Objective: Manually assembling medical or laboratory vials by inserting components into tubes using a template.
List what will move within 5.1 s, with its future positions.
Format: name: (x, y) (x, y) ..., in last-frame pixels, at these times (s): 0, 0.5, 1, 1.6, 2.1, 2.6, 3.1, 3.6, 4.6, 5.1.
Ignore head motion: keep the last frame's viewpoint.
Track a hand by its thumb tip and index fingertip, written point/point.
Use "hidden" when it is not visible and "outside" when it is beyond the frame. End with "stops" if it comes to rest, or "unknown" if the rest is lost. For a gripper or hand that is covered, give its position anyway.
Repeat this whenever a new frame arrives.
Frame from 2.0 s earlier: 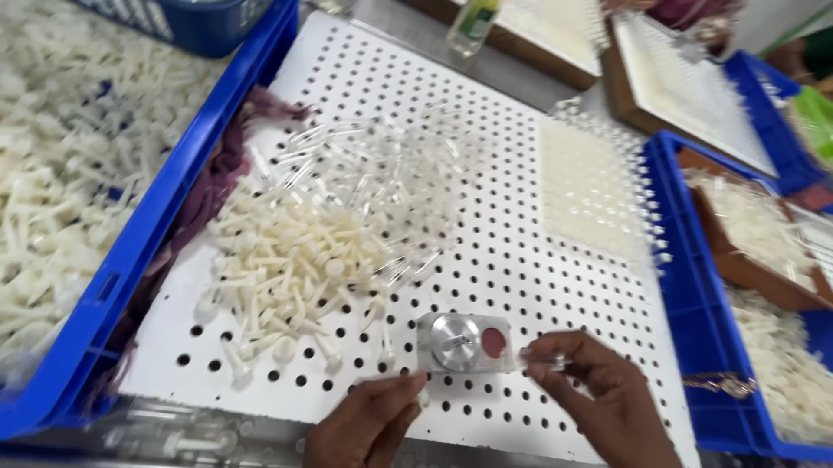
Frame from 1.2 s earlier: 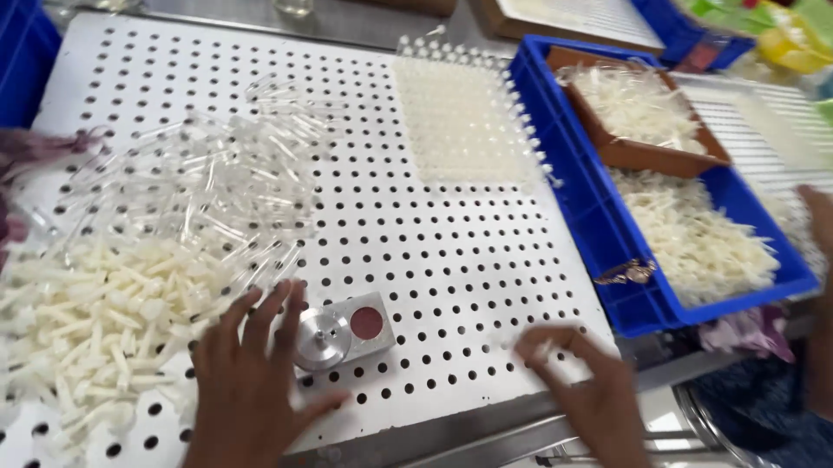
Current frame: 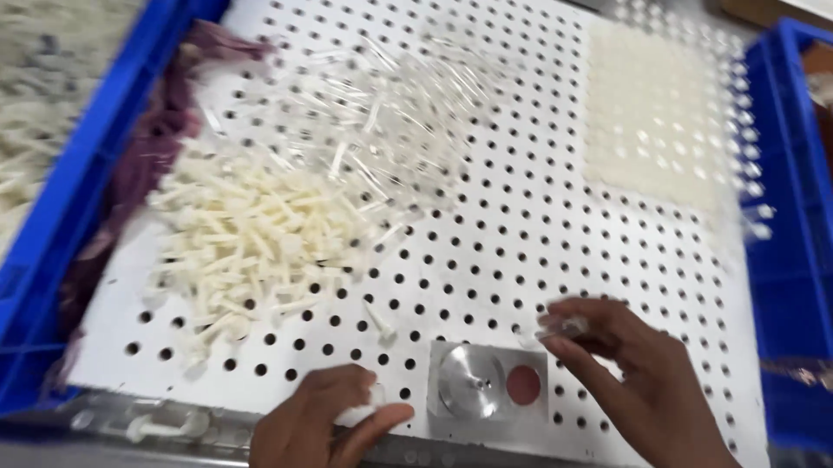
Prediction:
clear plastic tube: (554, 330) (568, 423) (570, 384) hidden hidden hidden hidden hidden hidden hidden
white plastic insert: (362, 407) (479, 439) (539, 400) hidden hidden hidden hidden hidden hidden hidden
clear plastic tube: hidden hidden hidden (464, 220) (566, 380) (570, 428) (540, 432) (760, 285) hidden hidden
white plastic insert: (380, 322) (380, 322) (380, 322) (383, 350) (385, 372) (509, 442) (519, 437) (742, 284) hidden hidden
clear plastic tube: hidden hidden hidden hidden hidden hidden hidden hidden (594, 370) (591, 404)
white plastic insert: hidden hidden hidden hidden hidden hidden hidden hidden (356, 386) (492, 436)
left hand: (388, 406)/(363, 390) (465, 447)/(474, 418) (500, 444)/(519, 421) (417, 369)/(419, 346) (353, 415)/(381, 375) (495, 460)/(501, 430) outside/(512, 459) (316, 362)/(329, 315) (372, 395)/(349, 399) (476, 450)/(480, 424)
right hand: (553, 349)/(552, 309) (572, 443)/(576, 408) (605, 406)/(601, 410) (471, 240)/(470, 223) (585, 393)/(573, 360) (593, 442)/(589, 400) (547, 440)/(546, 408) (742, 282)/(752, 280) (600, 387)/(583, 353) (594, 427)/(588, 393)

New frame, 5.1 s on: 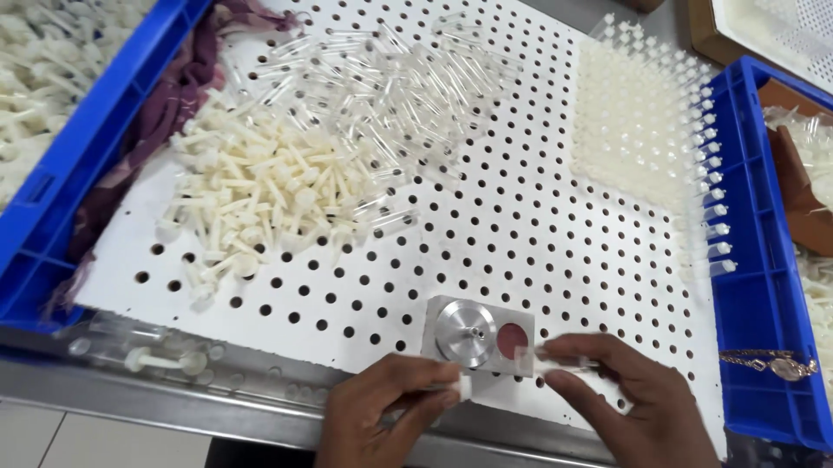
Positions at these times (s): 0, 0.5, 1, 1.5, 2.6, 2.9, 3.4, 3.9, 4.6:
clear plastic tube: (552, 363) (522, 359) (643, 201) hidden hidden hidden hidden hidden hidden
white plastic insert: (461, 386) (501, 359) (635, 196) hidden hidden hidden hidden hidden hidden
clear plastic tube: hidden hidden hidden (554, 300) (530, 328) (698, 232) hidden hidden hidden
white plastic insert: hidden hidden hidden (325, 279) (510, 329) (678, 238) hidden hidden hidden
clear plastic tube: hidden hidden hidden hidden hidden hidden (469, 212) (517, 341) (506, 342)
white plastic insert: hidden hidden hidden hidden hidden hidden (363, 299) (398, 360) (483, 338)
left hand: (445, 399)/(450, 375) (483, 389)/(495, 370) (354, 306)/(336, 253) (310, 321)/(324, 274) (479, 363)/(499, 339) (377, 274)/(368, 228) (360, 321)/(347, 307) (385, 388)/(396, 371) (469, 347)/(466, 332)
right hand: (554, 384)/(549, 354) (528, 357)/(510, 342) (608, 205)/(628, 186) (540, 312)/(533, 290) (548, 331)/(535, 314) (684, 227)/(700, 222) (466, 227)/(468, 200) (521, 368)/(515, 318) (516, 348)/(511, 321)

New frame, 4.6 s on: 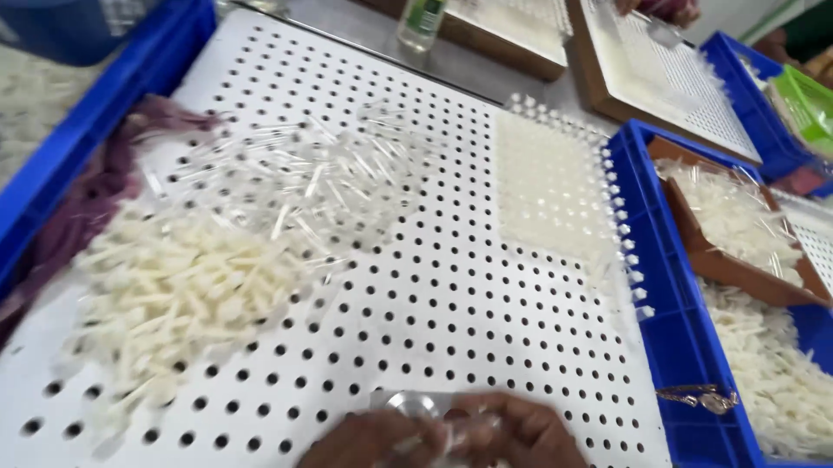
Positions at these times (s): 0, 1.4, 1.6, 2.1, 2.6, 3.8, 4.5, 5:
clear plastic tube: hidden (490, 457) outside (527, 450) (645, 330) hidden hidden hidden
white plastic insert: hidden outside outside outside (626, 332) hidden hidden hidden
clear plastic tube: hidden hidden hidden hidden hidden (517, 399) outside (634, 330)
white plastic insert: hidden hidden hidden hidden hidden (272, 438) outside (627, 326)
left hand: (432, 446)/(427, 428) outside outside outside (251, 415)/(275, 365) outside/(270, 454) outside (329, 409)/(303, 364)
right hand: (483, 433)/(477, 402) outside/(479, 434) outside outside/(516, 458) (633, 328)/(648, 318) (525, 416)/(528, 385) outside (612, 337)/(614, 307)

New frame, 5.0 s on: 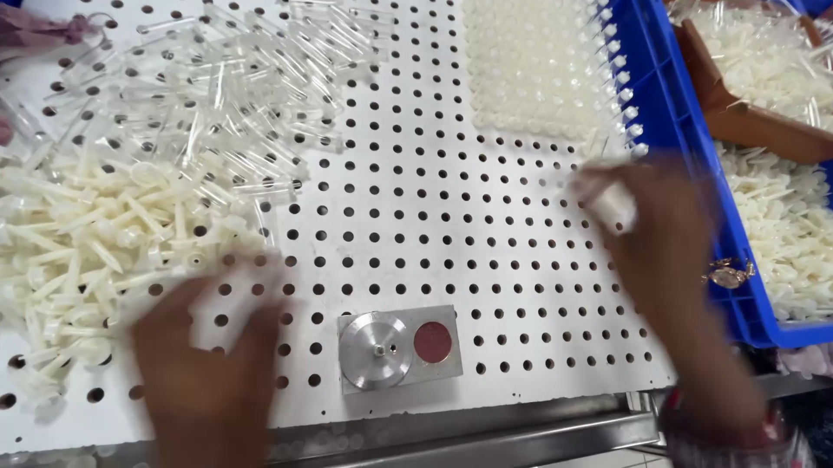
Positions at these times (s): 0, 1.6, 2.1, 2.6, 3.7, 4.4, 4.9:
clear plastic tube: hidden (401, 114) (401, 114) (412, 120) (477, 330) (593, 181) hidden
white plastic insert: hidden hidden hidden (193, 237) (385, 363) (574, 180) hidden
right hand: (581, 207)/(582, 174) (391, 152)/(382, 120) (390, 142)/(386, 125) (429, 118)/(402, 108) (490, 343)/(480, 303) (570, 175)/(583, 159) (419, 165)/(420, 146)

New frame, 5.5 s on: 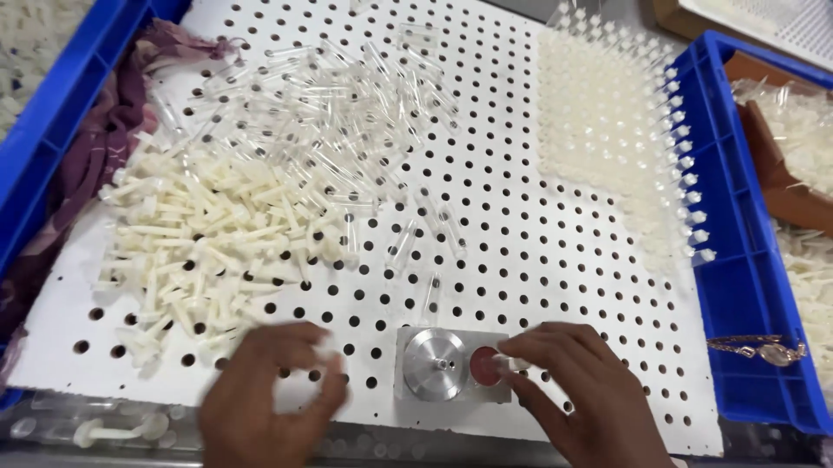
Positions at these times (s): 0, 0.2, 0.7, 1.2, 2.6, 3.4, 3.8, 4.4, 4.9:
clear plastic tube: (513, 364) (519, 361) (506, 405) (677, 243) hidden hidden hidden hidden hidden
white plastic insert: (325, 351) (431, 388) (468, 409) (655, 242) hidden hidden hidden hidden hidden
clear plastic tube: hidden hidden hidden hidden (542, 369) (674, 250) hidden hidden hidden
white plastic insert: hidden hidden hidden hidden (443, 394) (655, 238) hidden hidden hidden
clear plastic tube: hidden hidden hidden hidden (470, 261) (470, 261) (470, 261) (507, 342) (524, 357)
white plastic insert: hidden hidden hidden hidden hidden hidden hidden (331, 336) (441, 383)
left hand: (331, 355)/(313, 354) (417, 413)/(414, 395) (458, 430)/(472, 408) (268, 346)/(264, 301) (429, 416)/(437, 384) (321, 345)/(329, 308) (305, 340)/(302, 309) (338, 363)/(338, 337) (433, 398)/(437, 373)
right hand: (512, 386)/(509, 348) (517, 380)/(518, 345) (512, 420)/(518, 387) (655, 242)/(678, 237) (552, 381)/(554, 339) (658, 241)/(670, 229) (538, 258)/(545, 237) (513, 363)/(504, 327) (525, 371)/(529, 332)

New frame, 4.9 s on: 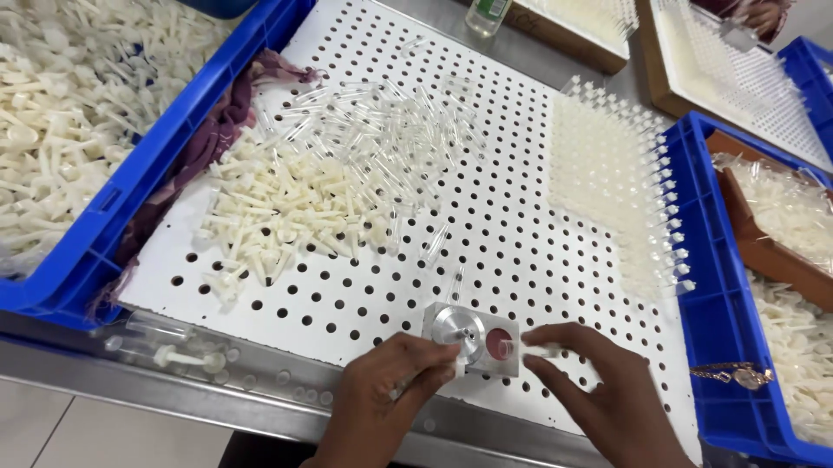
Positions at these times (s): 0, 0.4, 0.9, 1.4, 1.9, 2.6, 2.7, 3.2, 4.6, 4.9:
clear plastic tube: (528, 348) (507, 378) (591, 209) hidden hidden hidden hidden hidden hidden hidden
white plastic insert: (457, 363) (474, 376) (575, 215) hidden hidden hidden hidden hidden hidden hidden
clear plastic tube: hidden hidden hidden hidden (528, 321) (496, 372) (492, 375) (602, 229) hidden hidden
white plastic insert: hidden hidden (369, 314) hidden hidden (467, 377) (467, 375) (584, 231) hidden hidden
left hand: (449, 375)/(454, 354) (462, 384)/(470, 368) (365, 316)/(381, 307) (329, 332)/(330, 318) (337, 356)/(342, 335) (456, 384)/(460, 370) (453, 378)/(460, 367) (374, 301)/(370, 248) (444, 406)/(446, 386) (447, 405)/(455, 390)
right hand: (527, 365)/(532, 334) (507, 387)/(508, 365) (574, 211)/(582, 204) (541, 204)/(557, 180) (525, 331)/(522, 306) (515, 389)/(512, 361) (505, 390)/(509, 364) (587, 228)/(598, 220) (521, 393)/(513, 366) (498, 399)/(497, 378)

